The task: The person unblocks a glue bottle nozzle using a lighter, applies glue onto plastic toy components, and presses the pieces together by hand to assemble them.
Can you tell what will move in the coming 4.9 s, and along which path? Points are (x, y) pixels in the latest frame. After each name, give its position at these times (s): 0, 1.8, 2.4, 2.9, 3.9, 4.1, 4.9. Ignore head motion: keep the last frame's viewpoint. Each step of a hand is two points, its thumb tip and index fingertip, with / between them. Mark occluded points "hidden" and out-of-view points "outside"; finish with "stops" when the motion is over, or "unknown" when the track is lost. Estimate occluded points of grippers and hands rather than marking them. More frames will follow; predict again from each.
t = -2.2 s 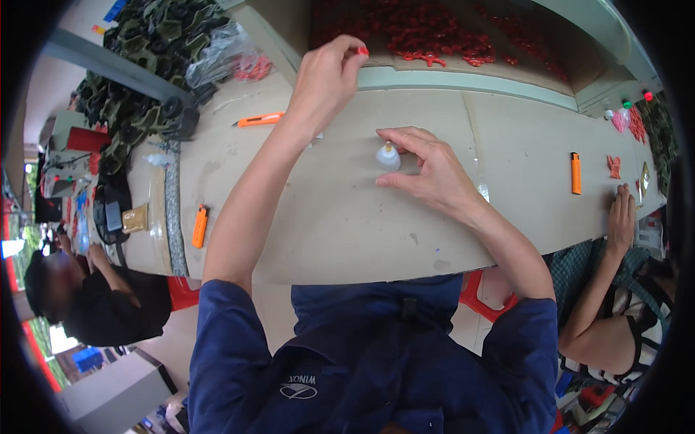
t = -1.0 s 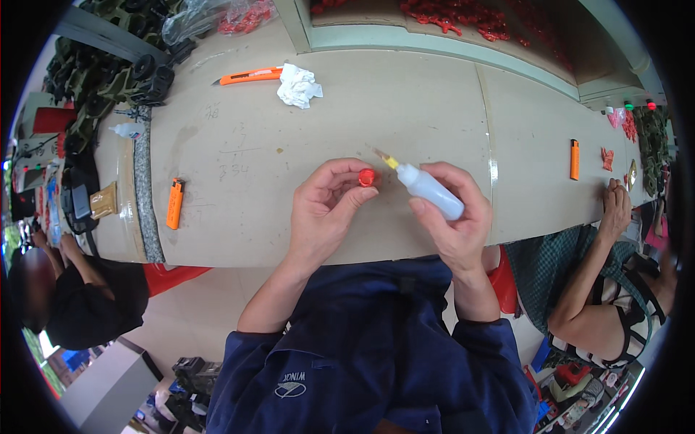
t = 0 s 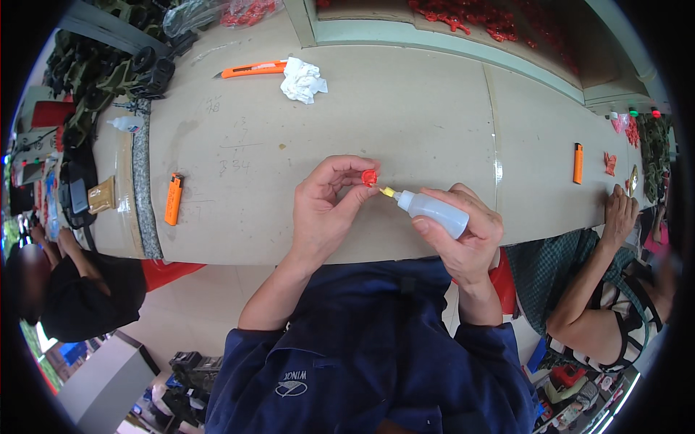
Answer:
translucent glue bottle with yellow nozzle: (433, 212) hidden (435, 209) (442, 204) (403, 126) stops
left hand: (374, 185)/(371, 165) (373, 184)/(364, 167) (366, 181)/(358, 167) (374, 187)/(367, 164) (374, 196)/(369, 176) (370, 196)/(365, 178) (365, 187)/(358, 169)

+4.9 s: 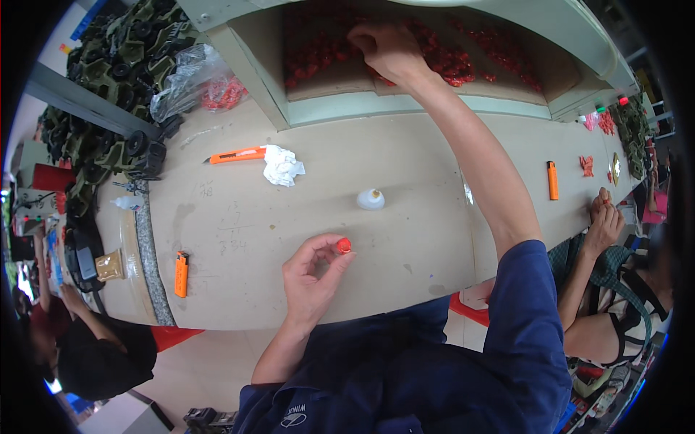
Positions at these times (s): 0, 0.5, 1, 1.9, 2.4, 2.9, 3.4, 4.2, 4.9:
red plastic toy head: (343, 245) (345, 248) (347, 251) (387, 271) (385, 275) (386, 274) (384, 271) (379, 266) (374, 263)
red plastic toy body: hidden hidden hidden (414, 264) (395, 276) (395, 266) (391, 264) (387, 257) (384, 257)
right hand: (363, 42)/(355, 35) (344, 10)/outside (341, 13)/outside (423, 266)/(416, 255) (409, 275)/(399, 268) (398, 270)/(395, 259) (392, 269)/(391, 260) (390, 261)/(388, 253) (388, 259)/(385, 251)

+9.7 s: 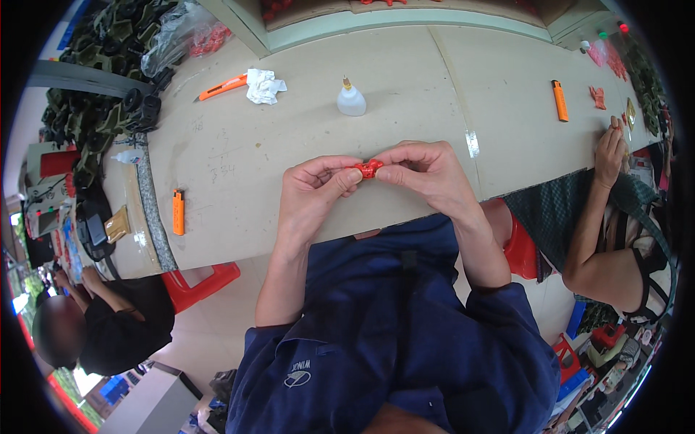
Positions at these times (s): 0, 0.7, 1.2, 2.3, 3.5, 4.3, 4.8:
translucent glue bottle with yellow nozzle: (351, 100) (351, 100) (351, 100) (351, 100) (410, 156) (400, 154) (399, 155)
red plastic toy head: (364, 170) (362, 169) hidden (364, 178) (336, 155) stops
red plastic toy body: (375, 166) (372, 163) hidden (362, 166) (332, 146) stops

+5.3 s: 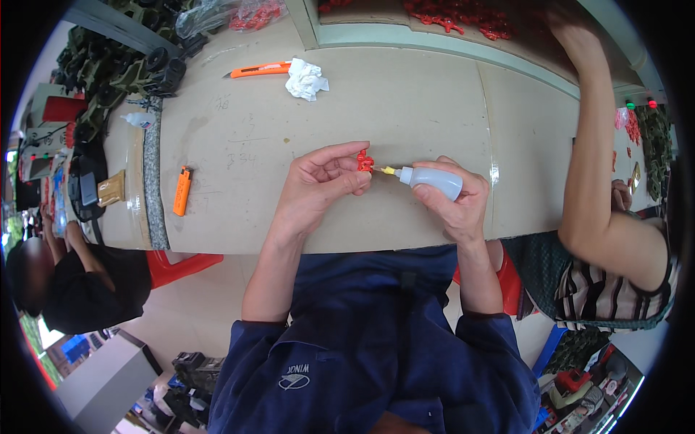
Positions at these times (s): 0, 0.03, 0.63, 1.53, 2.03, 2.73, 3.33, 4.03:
translucent glue bottle with yellow nozzle: (432, 181) (432, 181) (440, 181) (432, 149) stops
red plastic toy head: (365, 166) (365, 166) (364, 167) (326, 166) (302, 175) (313, 177) (360, 198) (385, 210)
red plastic toy body: (363, 156) (363, 156) (361, 157) (321, 157) (295, 167) (310, 167) (355, 188) (382, 198)
crumpled white tissue: (306, 79) (306, 79) (306, 79) (306, 79) (312, 111) (327, 166) (339, 151) (339, 151)
left hand: (365, 176)/(367, 145) (364, 176)/(367, 145) (362, 176)/(364, 145) (324, 177)/(323, 144) (300, 185)/(297, 153) (314, 187)/(309, 152) (353, 205)/(356, 172) (374, 214)/(386, 185)
right hand: (413, 189)/(418, 169) (414, 189)/(419, 168) (423, 187)/(426, 166) (407, 176)/(413, 157) (313, 120)/(317, 103) (348, 168)/(347, 153) (391, 198)/(389, 187) (416, 204)/(411, 196)

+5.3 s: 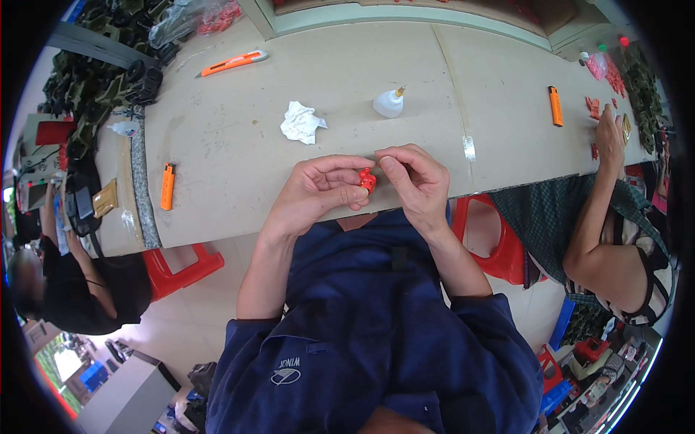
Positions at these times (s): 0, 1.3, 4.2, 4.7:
red plastic toy head: (368, 184) (360, 173) stops
left hand: (360, 190)/(368, 163) (354, 174)/(352, 167) unknown
right hand: (386, 161)/(381, 153) (374, 175)/(374, 165) stops

